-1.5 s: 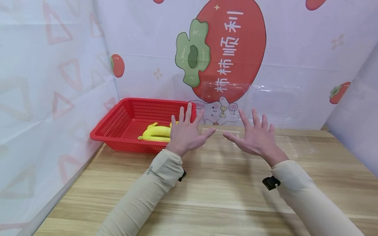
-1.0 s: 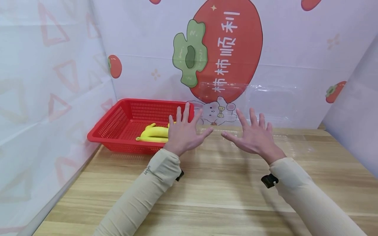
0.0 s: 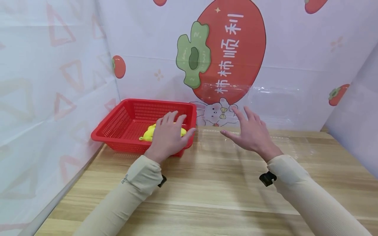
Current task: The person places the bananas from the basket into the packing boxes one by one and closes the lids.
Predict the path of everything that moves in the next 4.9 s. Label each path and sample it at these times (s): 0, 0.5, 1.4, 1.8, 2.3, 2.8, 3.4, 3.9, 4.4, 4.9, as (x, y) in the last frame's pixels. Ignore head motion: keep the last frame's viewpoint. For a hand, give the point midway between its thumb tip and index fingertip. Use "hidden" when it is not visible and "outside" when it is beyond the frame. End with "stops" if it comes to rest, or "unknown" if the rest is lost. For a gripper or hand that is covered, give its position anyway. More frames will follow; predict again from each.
bunch of two yellow bananas: (152, 132) (152, 132) (152, 132) (152, 132) (152, 132) (152, 132) (161, 133) (161, 133) (162, 133) (163, 130)
left hand: (189, 125) (153, 122) (117, 125) (114, 126) stops
right hand: (228, 119) (219, 111) (199, 112) (183, 112) (161, 121) (160, 132) (162, 135) (164, 135) (164, 132) (166, 128)

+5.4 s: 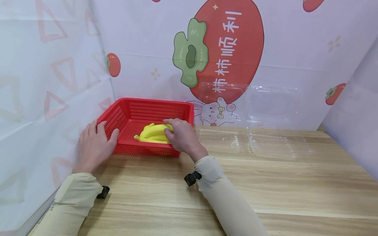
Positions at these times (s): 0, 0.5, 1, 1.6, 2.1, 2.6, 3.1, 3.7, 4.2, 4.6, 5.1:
bunch of two yellow bananas: (159, 131) (161, 129) (161, 124) (165, 120) (171, 116) (184, 115) (196, 114) (209, 114) (218, 111) (219, 111) (220, 113)
right hand: (162, 127) (165, 125) (169, 119) (175, 114) (182, 111) (195, 109) (207, 109) (220, 109) (230, 107) stops

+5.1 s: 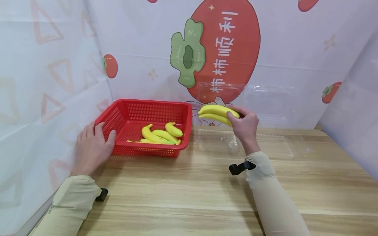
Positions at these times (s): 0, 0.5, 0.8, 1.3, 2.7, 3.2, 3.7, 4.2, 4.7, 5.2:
bunch of two yellow bananas: (218, 113) (218, 119) (217, 123) (214, 128) (214, 129) stops
right hand: (230, 109) (228, 115) (226, 118) (224, 122) (220, 127) (221, 118) (221, 115) (218, 115) stops

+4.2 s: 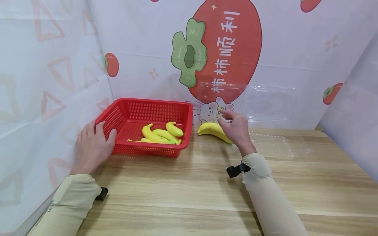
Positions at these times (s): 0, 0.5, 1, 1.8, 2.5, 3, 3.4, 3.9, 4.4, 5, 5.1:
right hand: (219, 115) (219, 115) (217, 115) (206, 114) (201, 115) (198, 116) (192, 117) (179, 123) (171, 129) (168, 133) (167, 135)

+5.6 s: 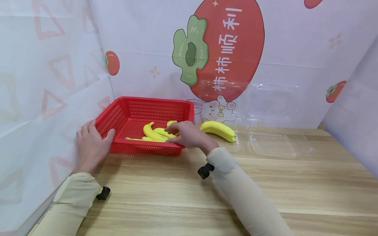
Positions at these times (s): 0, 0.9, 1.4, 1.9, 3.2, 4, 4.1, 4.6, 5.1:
yellow banana with green end: (151, 141) (151, 141) (150, 140) (152, 140) (153, 127) (159, 123) (160, 122) stops
right hand: (165, 137) (162, 140) (160, 142) (161, 142) (163, 129) (170, 122) (171, 122) stops

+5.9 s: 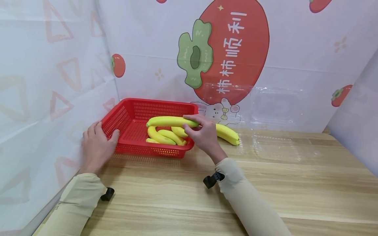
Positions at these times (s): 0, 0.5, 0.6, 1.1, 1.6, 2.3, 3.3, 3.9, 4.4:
yellow banana with green end: (172, 121) (179, 119) (182, 117) (196, 112) (208, 108) (220, 106) (226, 107) (224, 116) (226, 121)
right hand: (183, 121) (190, 118) (192, 117) (206, 112) (219, 108) (229, 106) (235, 107) (234, 115) (235, 121)

